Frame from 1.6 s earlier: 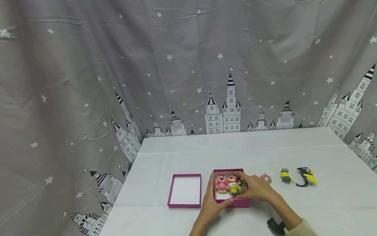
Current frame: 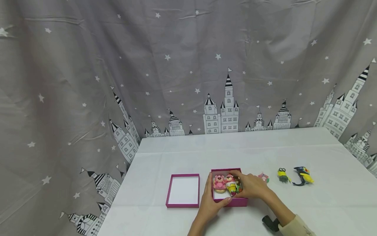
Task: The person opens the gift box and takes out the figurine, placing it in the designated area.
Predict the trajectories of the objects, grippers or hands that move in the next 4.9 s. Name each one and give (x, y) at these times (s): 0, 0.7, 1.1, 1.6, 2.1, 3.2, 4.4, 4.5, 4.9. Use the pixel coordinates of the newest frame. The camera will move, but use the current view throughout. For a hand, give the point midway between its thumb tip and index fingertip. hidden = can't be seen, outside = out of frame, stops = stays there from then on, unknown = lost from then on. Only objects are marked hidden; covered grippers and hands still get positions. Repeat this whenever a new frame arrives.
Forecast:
pink bear ice-cream cone figurine: (231, 185) (231, 184) (230, 185) (232, 185) (233, 185) (265, 191) (273, 203) stops
right hand: (224, 185) (222, 185) (222, 185) (224, 185) (225, 184) (257, 190) (266, 202) stops

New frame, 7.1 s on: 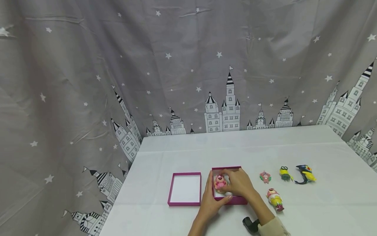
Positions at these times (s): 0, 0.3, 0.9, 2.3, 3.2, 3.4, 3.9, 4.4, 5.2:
pink bear donut figurine: (221, 184) (221, 183) (221, 184) (295, 187) (295, 196) stops
right hand: (213, 181) (212, 182) (213, 182) (283, 186) (285, 195) (284, 195) (282, 186) (244, 175) (228, 184)

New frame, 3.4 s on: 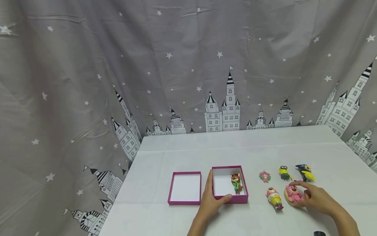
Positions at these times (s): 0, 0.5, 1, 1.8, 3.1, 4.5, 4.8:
fox figurine in green shirt: (237, 183) (237, 183) (237, 183) (237, 183) (236, 183) (245, 173) (256, 174)
right hand: (284, 194) (282, 185) (244, 174) (228, 183) (228, 183) (237, 173) (247, 174)

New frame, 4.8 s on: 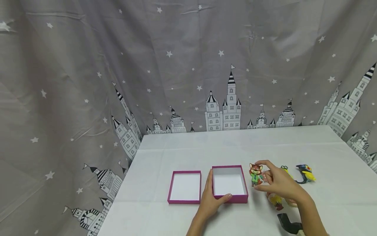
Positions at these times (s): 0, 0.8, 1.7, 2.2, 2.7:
fox figurine in green shirt: (256, 174) (306, 186) (318, 201) stops
right hand: (247, 175) (296, 185) (307, 199) (313, 198) (312, 196)

